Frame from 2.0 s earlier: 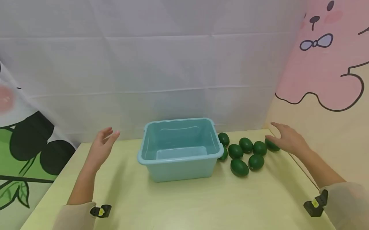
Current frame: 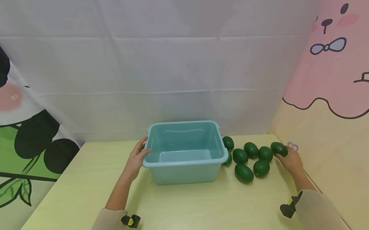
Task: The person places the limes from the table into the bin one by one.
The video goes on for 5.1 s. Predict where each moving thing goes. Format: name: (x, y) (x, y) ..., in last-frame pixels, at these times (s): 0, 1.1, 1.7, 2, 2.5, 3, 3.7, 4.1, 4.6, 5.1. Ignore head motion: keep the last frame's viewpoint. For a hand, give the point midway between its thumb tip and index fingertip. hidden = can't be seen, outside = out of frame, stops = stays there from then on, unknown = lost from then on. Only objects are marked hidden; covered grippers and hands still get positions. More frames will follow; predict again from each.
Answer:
green lime: (279, 149) (279, 150) (281, 147) (280, 145) (277, 141) (270, 136) (264, 132) (259, 132) (251, 132) (244, 131)
right hand: (276, 150) (276, 150) (278, 147) (277, 144) (274, 140) (267, 136) (262, 132) (257, 132) (249, 131) (241, 130)

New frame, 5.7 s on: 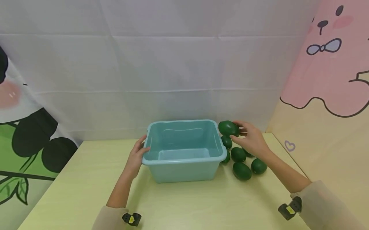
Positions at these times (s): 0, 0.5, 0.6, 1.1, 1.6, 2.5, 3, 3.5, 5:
green lime: (228, 129) (218, 130) (215, 130) (206, 131) (196, 135) hidden hidden hidden hidden
right hand: (226, 130) (215, 131) (213, 131) (203, 131) (194, 135) (194, 138) (200, 133) (213, 130) (256, 140)

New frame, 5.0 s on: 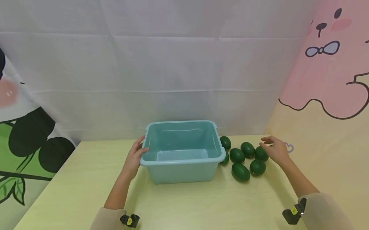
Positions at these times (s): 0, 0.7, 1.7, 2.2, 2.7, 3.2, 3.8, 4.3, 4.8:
green lime: (261, 153) (261, 153) (262, 154) (263, 154) (268, 153) (270, 150) (271, 146) (268, 144) (261, 140)
right hand: (255, 141) (259, 150) (257, 151) (260, 151) (264, 150) unknown

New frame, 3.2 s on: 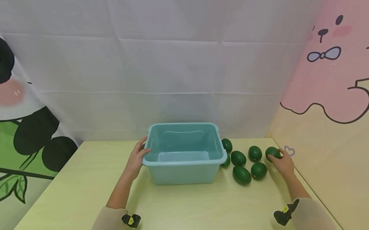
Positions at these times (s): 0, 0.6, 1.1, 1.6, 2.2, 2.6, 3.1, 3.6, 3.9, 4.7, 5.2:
green lime: (271, 152) (273, 149) (269, 146) (263, 143) (255, 140) (249, 138) (243, 136) (239, 134) (236, 132) (226, 129) (215, 129)

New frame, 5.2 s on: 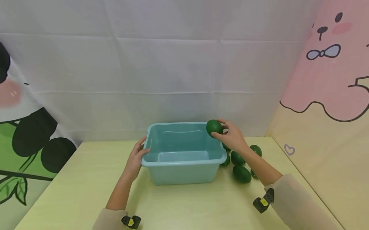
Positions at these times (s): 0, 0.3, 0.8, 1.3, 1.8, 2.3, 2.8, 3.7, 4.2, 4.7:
green lime: (214, 128) (210, 129) (205, 130) (196, 133) (191, 136) (162, 157) stops
right hand: (210, 127) (205, 127) (200, 129) (191, 132) (186, 134) (185, 138) (186, 138) (194, 132) (201, 130) (210, 128)

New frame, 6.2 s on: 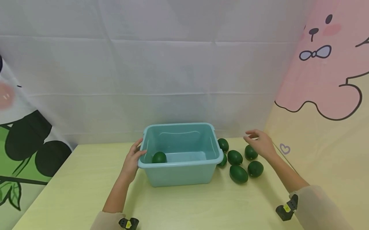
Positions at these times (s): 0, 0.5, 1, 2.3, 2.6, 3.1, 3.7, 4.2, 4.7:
green lime: (255, 169) (255, 169) (255, 169) (256, 168) (255, 168) (257, 165) (258, 159) (256, 153) (252, 151)
right hand: (239, 134) (247, 141) (250, 149) (248, 163) (247, 163) (249, 161) (249, 156) (247, 150) (243, 148)

